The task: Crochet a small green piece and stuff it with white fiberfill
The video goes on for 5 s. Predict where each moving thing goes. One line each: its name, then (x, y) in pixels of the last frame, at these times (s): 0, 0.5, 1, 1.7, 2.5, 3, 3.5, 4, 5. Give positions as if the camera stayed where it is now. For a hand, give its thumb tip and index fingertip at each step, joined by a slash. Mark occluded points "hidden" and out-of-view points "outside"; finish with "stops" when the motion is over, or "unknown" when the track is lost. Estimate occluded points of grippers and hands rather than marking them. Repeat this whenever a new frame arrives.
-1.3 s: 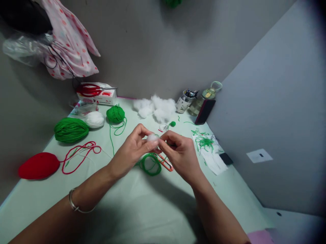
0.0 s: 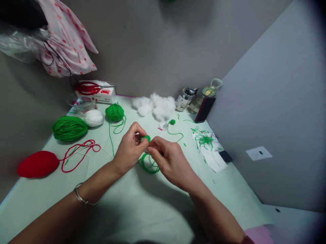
white fiberfill tuft: (146, 148) (145, 144) (148, 141) (142, 139) (149, 142) (143, 139) (145, 142) (150, 139) (151, 137)
left hand: (149, 140)/(144, 137) (147, 135)/(143, 135) (150, 134)/(143, 135) (147, 137)/(141, 135) (152, 137)/(145, 134) (146, 134)/(140, 133) (149, 135)/(144, 135) (154, 137)/(147, 135) (149, 139)/(144, 135)
right hand: (150, 148)/(153, 156) (159, 144)/(166, 149) (148, 141)/(153, 151) (147, 144)/(152, 156) (152, 142)/(156, 154) (153, 139)/(156, 149) (149, 141)/(152, 146) (153, 138)/(155, 150) (148, 144)/(148, 152)

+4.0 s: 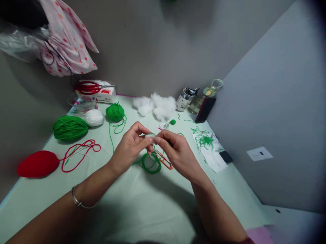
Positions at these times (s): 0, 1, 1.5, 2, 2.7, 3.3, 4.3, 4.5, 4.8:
small green crochet piece: (151, 136) (144, 137) (150, 134) (144, 138) (146, 136) (133, 115) (140, 152) stops
yellow crochet hook: (183, 172) (183, 172) (183, 172) (183, 172) (183, 172) (183, 172) (161, 175) (156, 172) (157, 169)
white fiberfill tuft: (151, 139) (151, 137) (152, 136) (150, 137) (148, 137) (132, 116) hidden hidden hidden
left hand: (155, 137)/(148, 135) (150, 139)/(144, 135) (155, 135)/(149, 132) (148, 139)/(144, 136) (152, 137)/(146, 134) (138, 118)/(136, 111) (145, 153)/(146, 147) (144, 153)/(144, 146) (144, 152)/(143, 146)
right hand: (154, 138)/(156, 150) (149, 144)/(148, 152) (154, 133)/(159, 144) (145, 146)/(148, 153) (149, 141)/(151, 150) (143, 159)/(137, 155) (151, 166)/(142, 166) (146, 165)/(138, 165) (147, 161)/(140, 162)

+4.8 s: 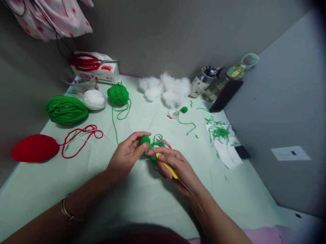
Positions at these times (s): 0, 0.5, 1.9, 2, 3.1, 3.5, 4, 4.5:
yellow crochet hook: (169, 168) (172, 165) (173, 176) (173, 175) (172, 175) (175, 181) (172, 174) (175, 175)
left hand: (152, 144)/(151, 136) (149, 143)/(151, 135) (148, 140)/(148, 133) (149, 140)/(149, 134) (148, 145)/(151, 140) (147, 143)/(144, 135) (146, 146)/(153, 139) (148, 145)/(155, 141)
right hand: (156, 155)/(147, 155) (158, 150)/(149, 152) (157, 158)/(146, 159) (156, 157)/(146, 158) (155, 159)/(145, 160) (156, 169)/(144, 171) (155, 160)/(145, 160) (158, 157)/(148, 158)

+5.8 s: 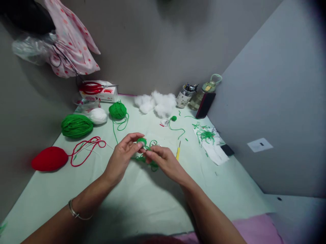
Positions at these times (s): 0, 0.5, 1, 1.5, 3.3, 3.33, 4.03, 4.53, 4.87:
small green crochet piece: (142, 142) (144, 148) (142, 149) (146, 149) (148, 134) (148, 134) (147, 136) (149, 133) (141, 125)
white fiberfill tuft: hidden hidden hidden hidden (142, 100) (144, 100) (124, 114) (137, 141) (131, 129)
left hand: (145, 142)/(144, 137) (147, 147)/(144, 145) (147, 149)/(144, 146) (148, 146)/(149, 143) (145, 96)/(143, 99) (143, 94)/(141, 97) (130, 111)/(129, 109) (152, 133)/(152, 133) (143, 127)/(141, 123)
right hand: (147, 150)/(144, 154) (148, 150)/(149, 151) (144, 155)/(146, 163) (150, 149)/(149, 156) unknown

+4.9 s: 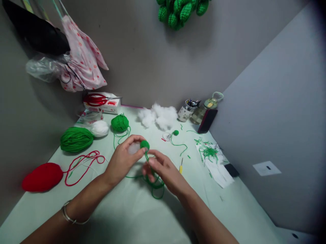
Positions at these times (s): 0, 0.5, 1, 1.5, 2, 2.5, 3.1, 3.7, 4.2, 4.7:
small green crochet piece: (145, 146) (146, 151) (148, 154) (154, 151) (153, 155) (149, 153) (155, 153) (149, 156) (153, 153) (149, 157)
white fiberfill tuft: (134, 148) (137, 151) (137, 146) (147, 157) (145, 160) (144, 159) (151, 159) (145, 163) (151, 159) (144, 157)
left hand: (146, 147)/(144, 142) (149, 154)/(148, 151) (140, 149)/(143, 140) (152, 153)/(148, 151) (152, 157)/(152, 152) (150, 154)/(146, 149) (153, 151)/(154, 154) (151, 156)/(148, 151) (153, 153)/(150, 154) (150, 155)/(147, 154)
right hand: (147, 159)/(142, 156) (152, 157)/(155, 153) (152, 153)/(150, 151) (155, 157)/(155, 148) (152, 162)/(151, 149) (149, 160)/(152, 168) (155, 155)/(161, 164) (150, 164)/(153, 171) (152, 156)/(158, 164) (148, 161)/(152, 168)

